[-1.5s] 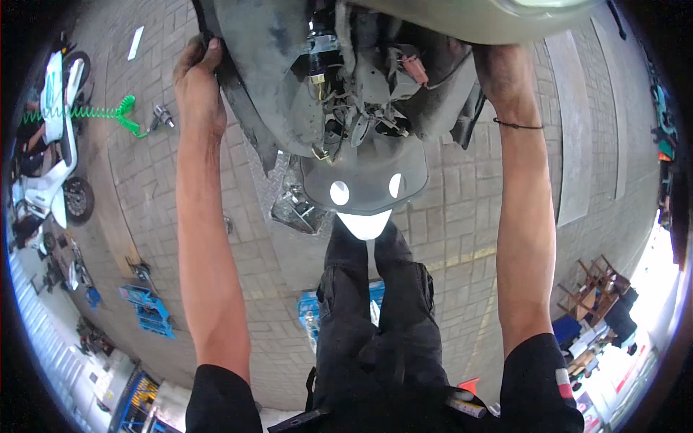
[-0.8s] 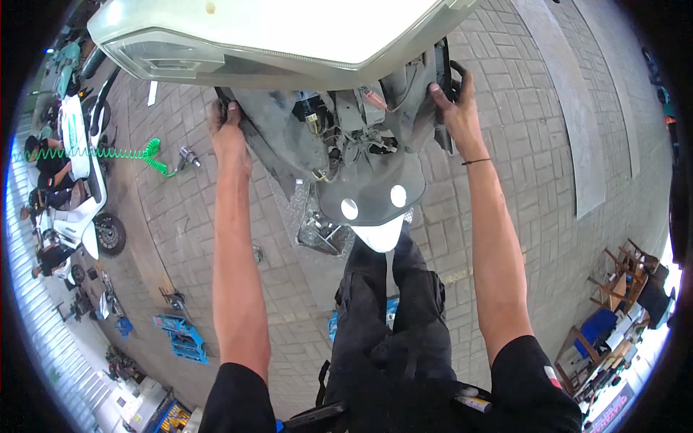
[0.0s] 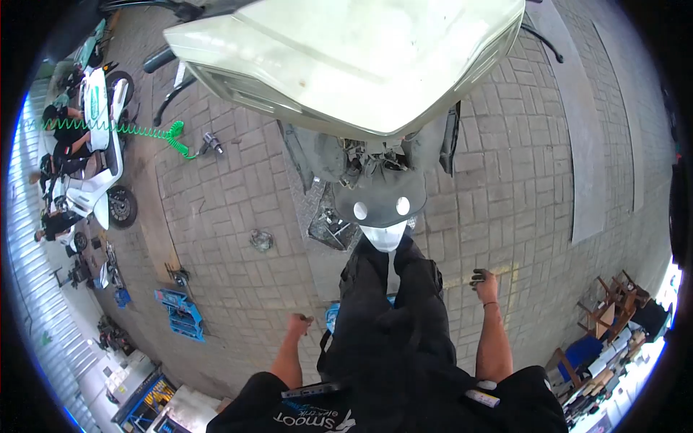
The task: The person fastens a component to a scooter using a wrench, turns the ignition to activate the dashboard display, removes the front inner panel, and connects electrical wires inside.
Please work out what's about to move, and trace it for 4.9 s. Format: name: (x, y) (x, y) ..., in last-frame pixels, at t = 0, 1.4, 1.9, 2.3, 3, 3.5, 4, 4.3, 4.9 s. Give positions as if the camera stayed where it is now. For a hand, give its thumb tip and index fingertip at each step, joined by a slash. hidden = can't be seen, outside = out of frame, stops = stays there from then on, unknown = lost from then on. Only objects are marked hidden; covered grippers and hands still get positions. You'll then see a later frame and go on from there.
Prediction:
black plastic inner panel: (295, 157) (295, 157) (295, 157) (295, 157) (295, 157) (295, 157) (333, 125) (330, 119) (319, 111)
round black ignition cover ring: hidden hidden (336, 62) (336, 62) (340, 64) (328, 61) (319, 80) (322, 80) (324, 77)
left hand: (313, 318)/(310, 323) (190, 266)/(193, 267) (182, 143)/(183, 145) (238, 40)/(241, 39) (333, 65)/(343, 64) (320, 69)/(333, 61) (319, 88)/(320, 79) (316, 90)/(325, 81) (318, 84)/(329, 78)
right hand: (473, 279)/(473, 269) (241, 205)/(247, 191) (265, 150)/(275, 143) (247, 94)/(257, 94) (317, 96)/(324, 96) (268, 72)/(246, 63) (288, 101)/(275, 91) (288, 98)/(274, 90) (269, 85)/(253, 69)

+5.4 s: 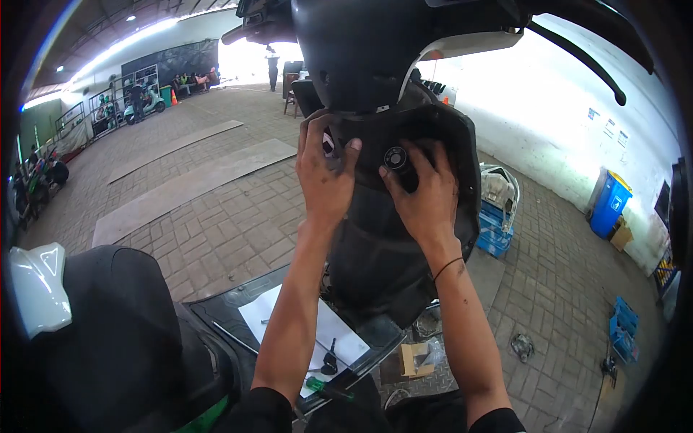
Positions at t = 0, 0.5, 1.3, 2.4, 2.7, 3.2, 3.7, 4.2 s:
black plastic inner panel: (381, 211) (382, 216) (399, 210) stops
small bent silver hex wrench: (271, 327) (271, 327) (271, 327) (322, 187) (329, 151) (334, 150) (326, 155) (329, 153)
small silver bolt: hidden hidden hidden (315, 179) (334, 145) stops
left hand: (356, 142)/(337, 117) (339, 143)/(334, 115) (235, 333)/(237, 329) (307, 203)/(309, 199) (323, 154)/(321, 158) (328, 148)/(327, 156) (317, 154)/(310, 155) (310, 148)/(318, 161)
right hand: (388, 172)/(405, 144) (385, 169)/(408, 147) (299, 309)/(295, 302) (312, 226)/(312, 211) (322, 178)/(322, 167) (324, 174)/(330, 157) stops

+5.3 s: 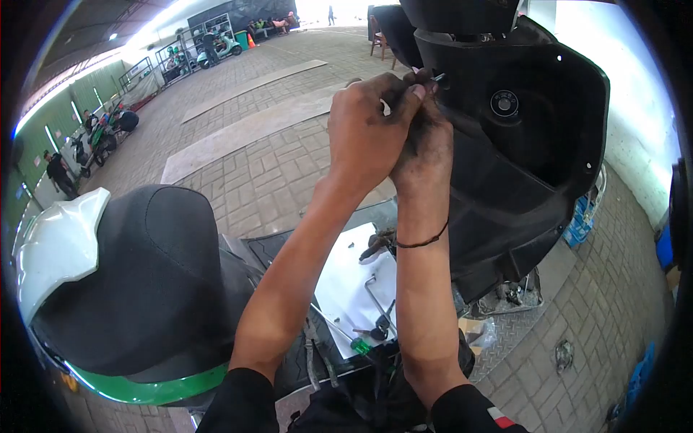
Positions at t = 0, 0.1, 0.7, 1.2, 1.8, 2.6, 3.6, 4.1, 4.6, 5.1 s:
small bent silver hex wrench: (424, 84) (425, 82) (428, 78) (426, 90) (423, 84) (422, 84) (413, 87) (411, 87) (408, 87) (418, 100)
left hand: (410, 89)/(402, 93) (410, 90)/(401, 91) (410, 84)/(401, 83) (406, 85)/(401, 107) (405, 99)/(402, 99) (412, 99)/(402, 112) (92, 268)/(74, 246) (140, 267)/(133, 257) (144, 268)/(139, 260) (142, 268)/(139, 263)
right hand: (432, 85)/(421, 74) (427, 85)/(416, 74) (437, 83)/(425, 76) (437, 83)/(425, 77) (438, 85)/(423, 69) (438, 86)/(425, 74) (442, 81)/(429, 71) (443, 77)/(431, 71) (441, 84)/(427, 72) (443, 86)/(435, 70)

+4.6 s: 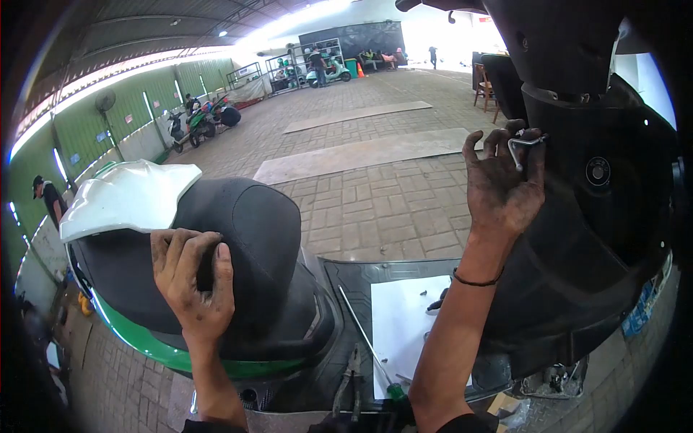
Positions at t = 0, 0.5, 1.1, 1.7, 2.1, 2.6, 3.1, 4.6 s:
small bent silver hex wrench: (513, 144) (521, 158) (517, 143) (515, 142) (523, 156) (515, 143) (523, 152) (524, 157)

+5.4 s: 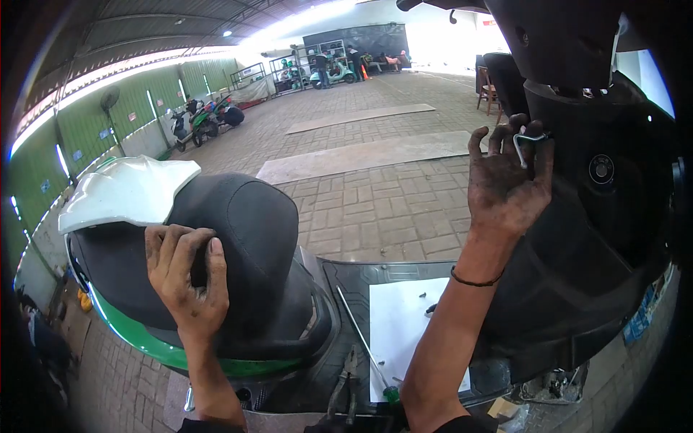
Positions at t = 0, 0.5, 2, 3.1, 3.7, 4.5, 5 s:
small bent silver hex wrench: (518, 139) (527, 154) (528, 150) (527, 154) (521, 138) (530, 150) (532, 139)
right hand: (549, 142)/(537, 129) (548, 143)/(539, 131) (548, 142)/(538, 131) (547, 142)/(539, 132) (549, 142)/(537, 131) (547, 142)/(534, 134) (531, 152)/(525, 134)

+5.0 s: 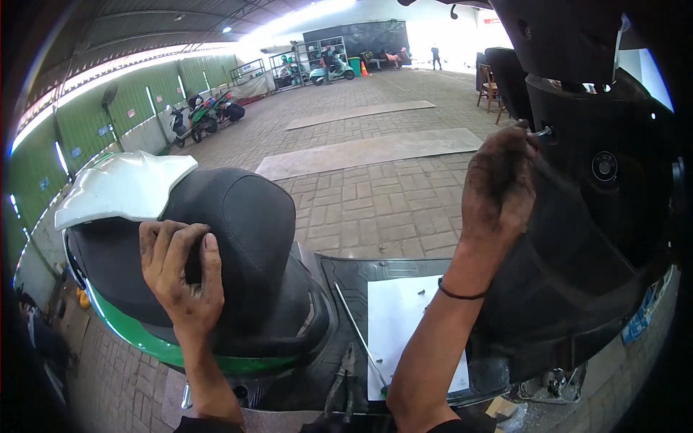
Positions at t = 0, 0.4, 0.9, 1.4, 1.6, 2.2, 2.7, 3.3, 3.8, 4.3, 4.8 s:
right hand: (533, 148)/(528, 129) (538, 156)/(530, 138) (538, 141)/(515, 129) (535, 142)/(523, 126) (539, 134)/(517, 128) (535, 148)/(506, 137) (539, 144)/(521, 132) (522, 137)/(507, 132) (526, 143)/(524, 136) (533, 158)/(517, 135) (539, 146)/(512, 132)

